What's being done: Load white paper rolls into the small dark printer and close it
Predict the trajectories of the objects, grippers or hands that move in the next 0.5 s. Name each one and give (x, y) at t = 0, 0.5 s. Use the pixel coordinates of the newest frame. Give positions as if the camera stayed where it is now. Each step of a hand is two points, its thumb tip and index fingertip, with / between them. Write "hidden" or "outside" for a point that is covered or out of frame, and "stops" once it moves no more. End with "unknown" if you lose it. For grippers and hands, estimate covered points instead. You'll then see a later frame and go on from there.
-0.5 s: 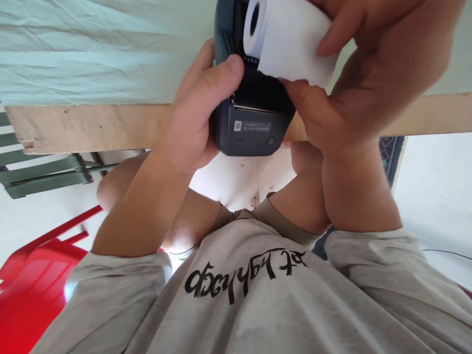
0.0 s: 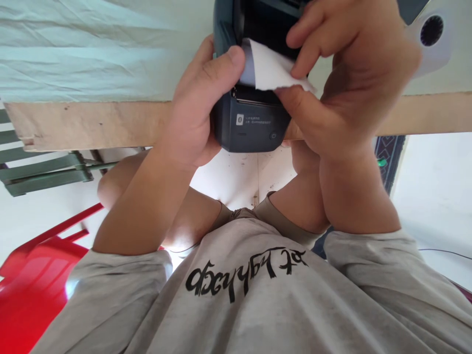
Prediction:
small dark label printer: (252, 88) (252, 74)
left hand: (235, 41)/(251, 52) (248, 97)/(233, 33)
right hand: (293, 77)/(285, 81) (281, 99)/outside

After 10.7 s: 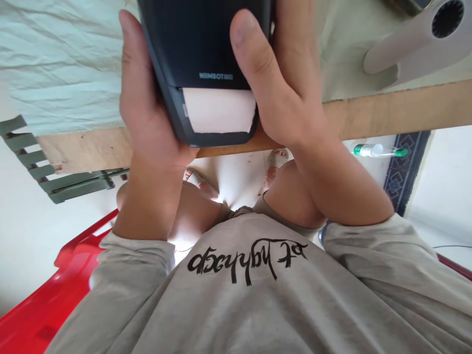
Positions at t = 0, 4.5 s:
small dark label printer: (210, 64) (208, 79)
white paper roll with wide black core: (413, 43) (209, 61)
left hand: (129, 17)/outside (167, 67)/(186, 20)
right hand: (242, 15)/outside (245, 78)/(229, 61)

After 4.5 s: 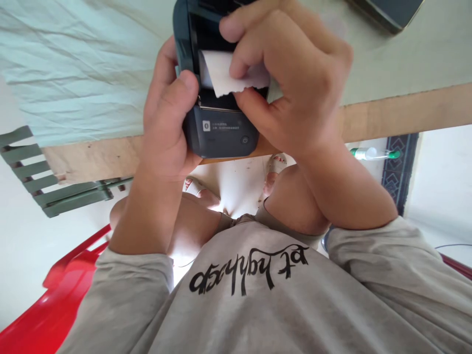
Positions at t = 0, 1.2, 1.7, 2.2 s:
white paper roll with wide black core: (230, 71) (234, 98) (238, 130) (232, 146)
left hand: (186, 78)/(201, 39) (228, 138)/(207, 45) (229, 145)/(208, 51) (204, 115)/(196, 37)

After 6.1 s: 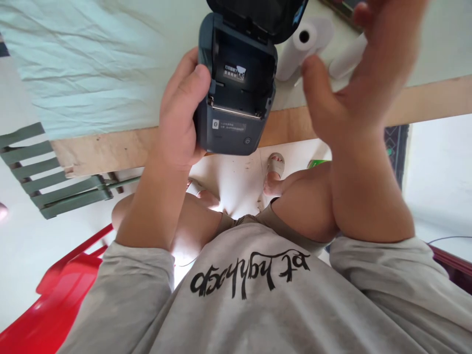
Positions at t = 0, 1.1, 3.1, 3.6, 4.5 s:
small dark label printer: (237, 87) (233, 86) (234, 76) stops
white paper roll with narrow core: (298, 49) (277, 63) (240, 123) (238, 126) (236, 124)
left hand: (203, 60)/(234, 59) (199, 56)/(229, 54) (238, 119)/(221, 38) (226, 100)/(217, 42) (173, 52)/(212, 30)

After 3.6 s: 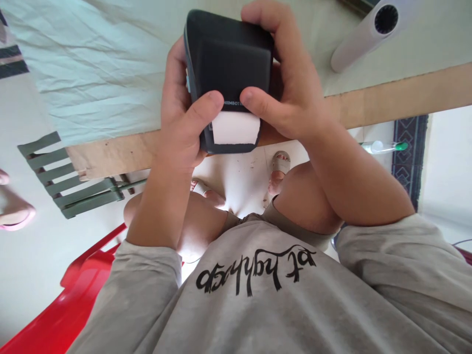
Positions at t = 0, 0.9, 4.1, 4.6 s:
white paper roll with narrow core: (236, 126) (234, 125) (293, 65) (293, 65)
left hand: (221, 102)/(211, 44) (169, 57)/(205, 32) (205, 77)/(218, 45) (200, 76)/(212, 43)
right hand: (247, 100)/(237, 21) (253, 99)/(243, 21) (390, 10)/outside (331, 61)/(359, 4)

